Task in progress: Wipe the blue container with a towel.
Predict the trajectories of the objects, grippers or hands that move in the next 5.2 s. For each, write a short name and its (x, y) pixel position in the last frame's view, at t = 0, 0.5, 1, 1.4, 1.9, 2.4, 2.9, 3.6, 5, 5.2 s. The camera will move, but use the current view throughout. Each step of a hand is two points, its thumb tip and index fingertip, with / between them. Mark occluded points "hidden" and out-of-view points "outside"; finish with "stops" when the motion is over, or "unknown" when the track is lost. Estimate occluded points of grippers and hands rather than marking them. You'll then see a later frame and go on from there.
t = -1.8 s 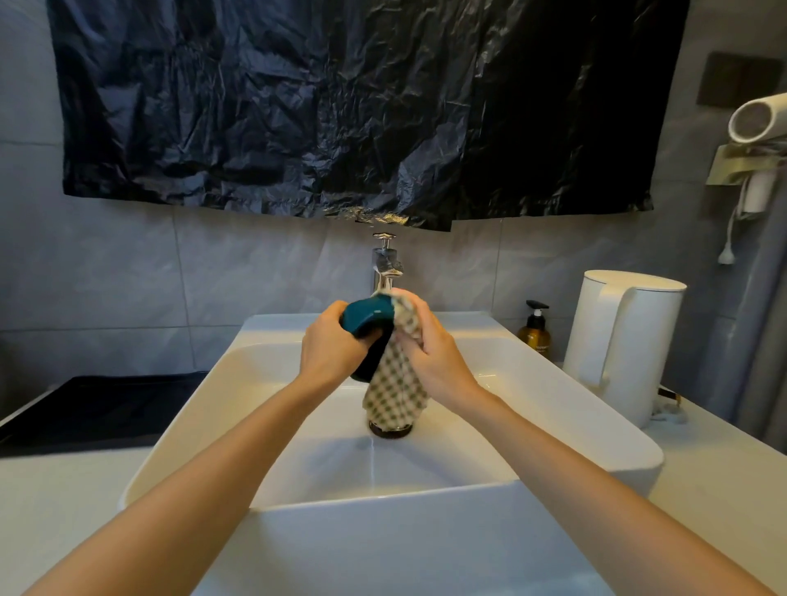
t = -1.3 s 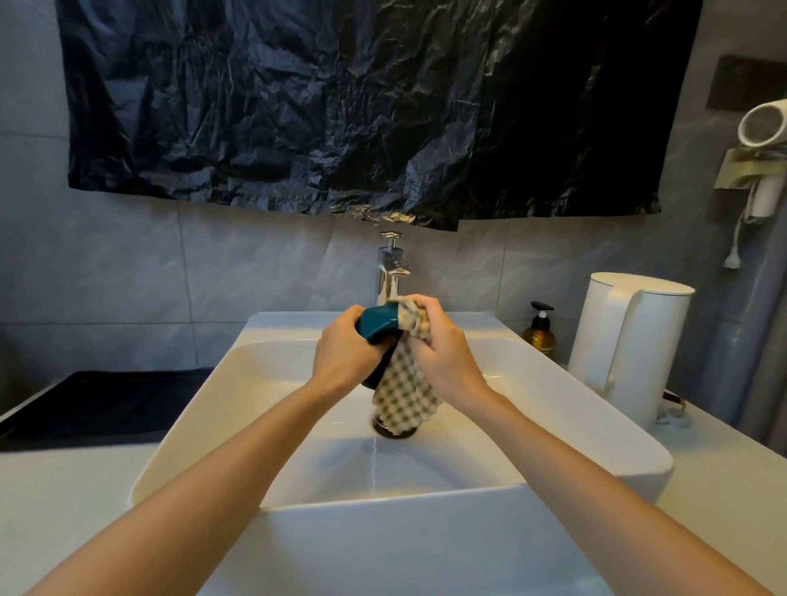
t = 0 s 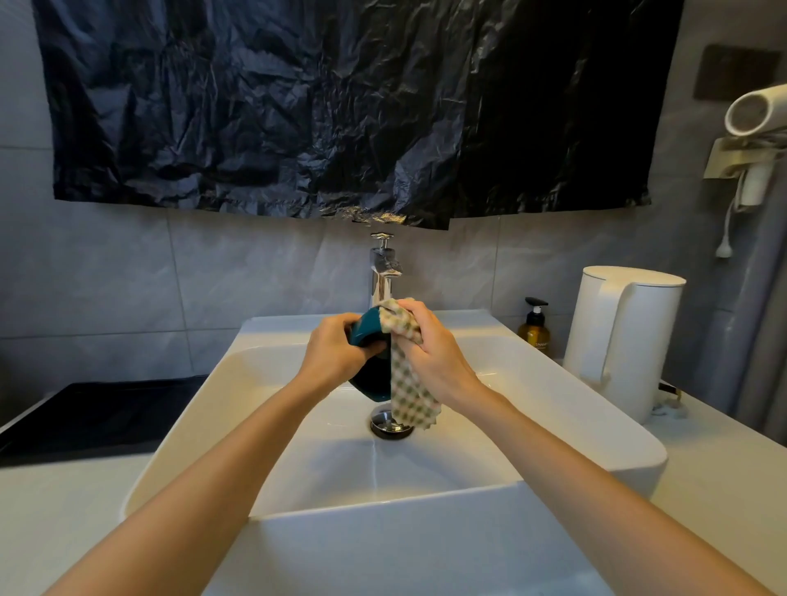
teal faceted ceramic container: (373, 354) (368, 338) (361, 317) (377, 319) (439, 311) (414, 314) (367, 345) (358, 353) (335, 309) (336, 312)
checkered towel: (408, 372) (396, 382) (378, 375) (398, 381) (459, 361) (441, 348) (414, 374) (394, 367) (377, 410) (379, 406)
left hand: (382, 339)/(377, 324) (380, 333)/(371, 314) (365, 317)/(357, 316) (378, 314)/(365, 302) (377, 302)/(370, 316) (409, 300)/(421, 310) (363, 319)/(377, 326) (357, 312)/(377, 317) (326, 293)/(337, 286) (341, 302)/(342, 293)
right hand: (391, 328)/(385, 306) (389, 331)/(390, 293) (368, 331)/(400, 292) (391, 319)/(408, 291) (460, 312)/(474, 283) (418, 336)/(434, 289) (401, 317)/(411, 301) (391, 328)/(369, 301) (381, 342)/(365, 331) (376, 342)/(375, 316)

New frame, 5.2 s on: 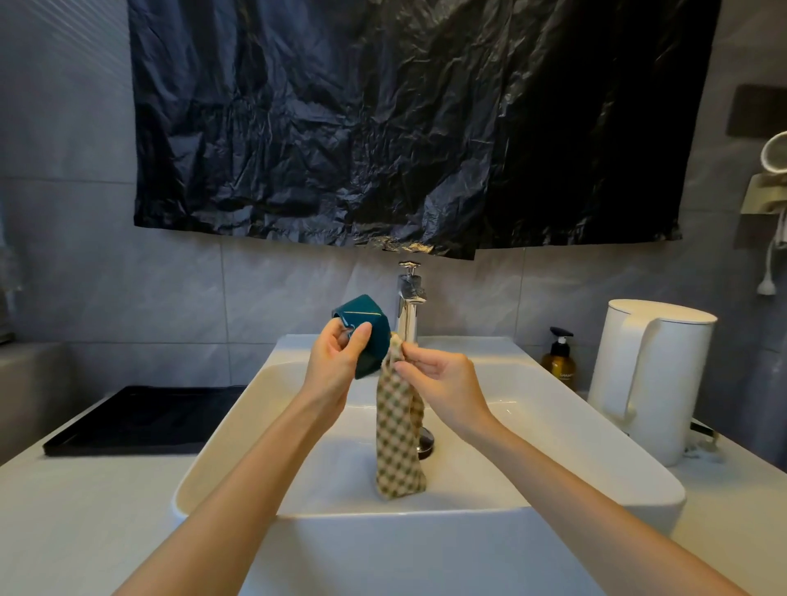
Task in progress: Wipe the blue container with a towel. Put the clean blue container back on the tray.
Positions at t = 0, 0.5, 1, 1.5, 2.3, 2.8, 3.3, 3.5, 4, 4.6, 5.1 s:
teal faceted ceramic container: (364, 334) (380, 346) (383, 342) (398, 331) (515, 397) (489, 422) (265, 464) (102, 549) outside outside outside
checkered towel: (398, 424) (421, 390) (421, 387) (433, 412) outside outside outside outside hidden hidden hidden
left hand: (369, 325)/(370, 317) (370, 322)/(390, 322) (369, 319)/(388, 318) (396, 315)/(408, 313) (528, 414)/(522, 403) (499, 461)/(486, 458) (273, 545)/(268, 465) outside outside outside outside
right hand: (400, 364)/(399, 340) (412, 347)/(406, 323) (413, 340)/(404, 315) (444, 328)/(441, 304) (742, 492)/(731, 465) (542, 385)/(536, 369) (304, 429)/(286, 463) (171, 496)/(155, 520) outside outside outside

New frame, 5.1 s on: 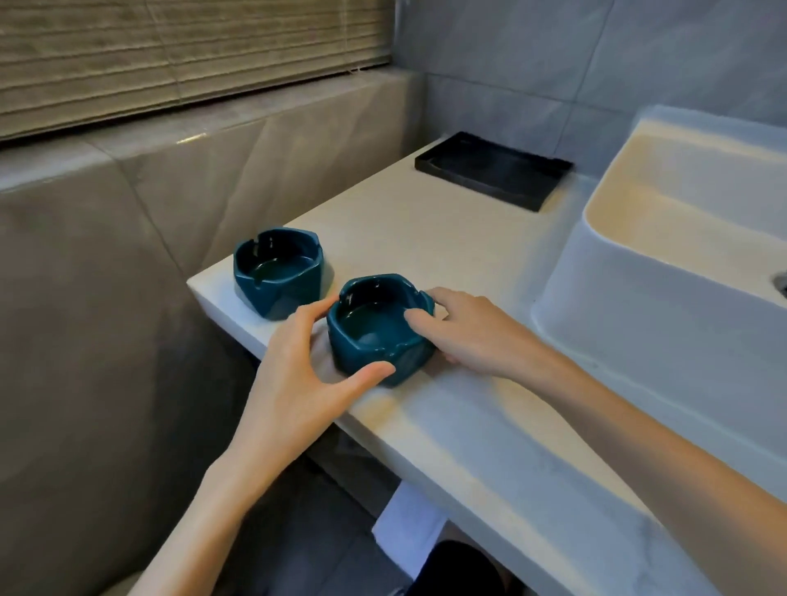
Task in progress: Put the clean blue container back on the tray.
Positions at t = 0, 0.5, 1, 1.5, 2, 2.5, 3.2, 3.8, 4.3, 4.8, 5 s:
teal faceted ceramic container: (381, 327) (379, 335) (379, 335) (379, 335) (379, 335) (379, 335) (379, 335) (379, 335) (379, 335) (382, 327) (396, 290)
teal faceted ceramic container: (280, 272) (280, 272) (280, 272) (285, 273) (309, 223) (434, 117) (471, 151) (471, 144) stops
left hand: (390, 370)/(343, 289) (340, 330)/(309, 288) (209, 250)/(183, 243) (256, 262)/(251, 266) (280, 208)/(286, 213) (401, 99)/(409, 104) (439, 147)/(452, 138) (440, 113)/(445, 113) (366, 209)/(388, 216) (349, 286)/(389, 274) (367, 254)/(395, 242)
right hand: (407, 308)/(412, 319) (449, 282)/(443, 271) (384, 210)/(374, 208) (305, 254)/(331, 260) (336, 215)/(353, 221) (455, 118)/(456, 139) (484, 150)/(494, 167) (484, 107)/(494, 116) (437, 231)/(446, 235) (423, 324)/(441, 323) (431, 289)/(441, 290)

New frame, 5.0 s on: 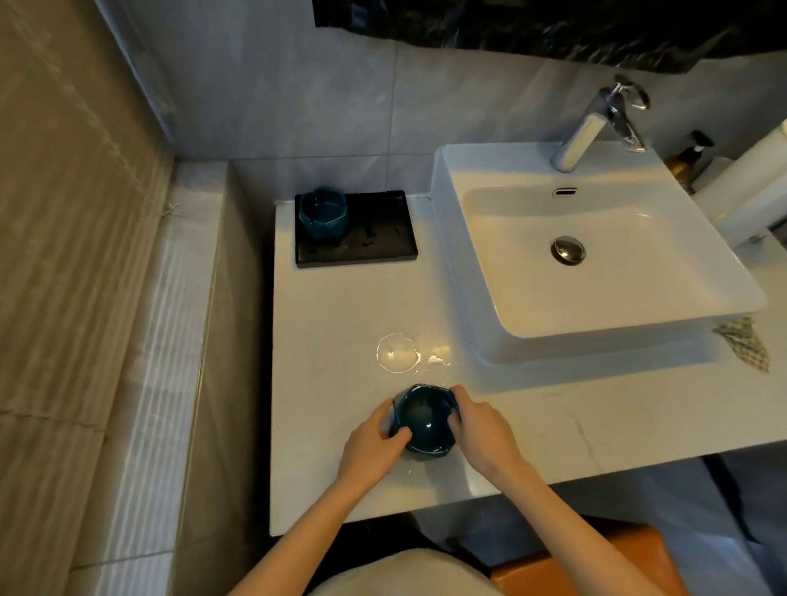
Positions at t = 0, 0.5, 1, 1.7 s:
teal faceted ceramic container: (425, 419) (387, 262) (380, 223) (377, 205)
left hand: (409, 425)/(399, 390) (368, 260)/(357, 250) (361, 226)/(352, 219) (338, 219)/(327, 204)
right hand: (451, 410)/(448, 400) (409, 256)/(410, 255) (398, 215)/(401, 218) (377, 212)/(386, 200)

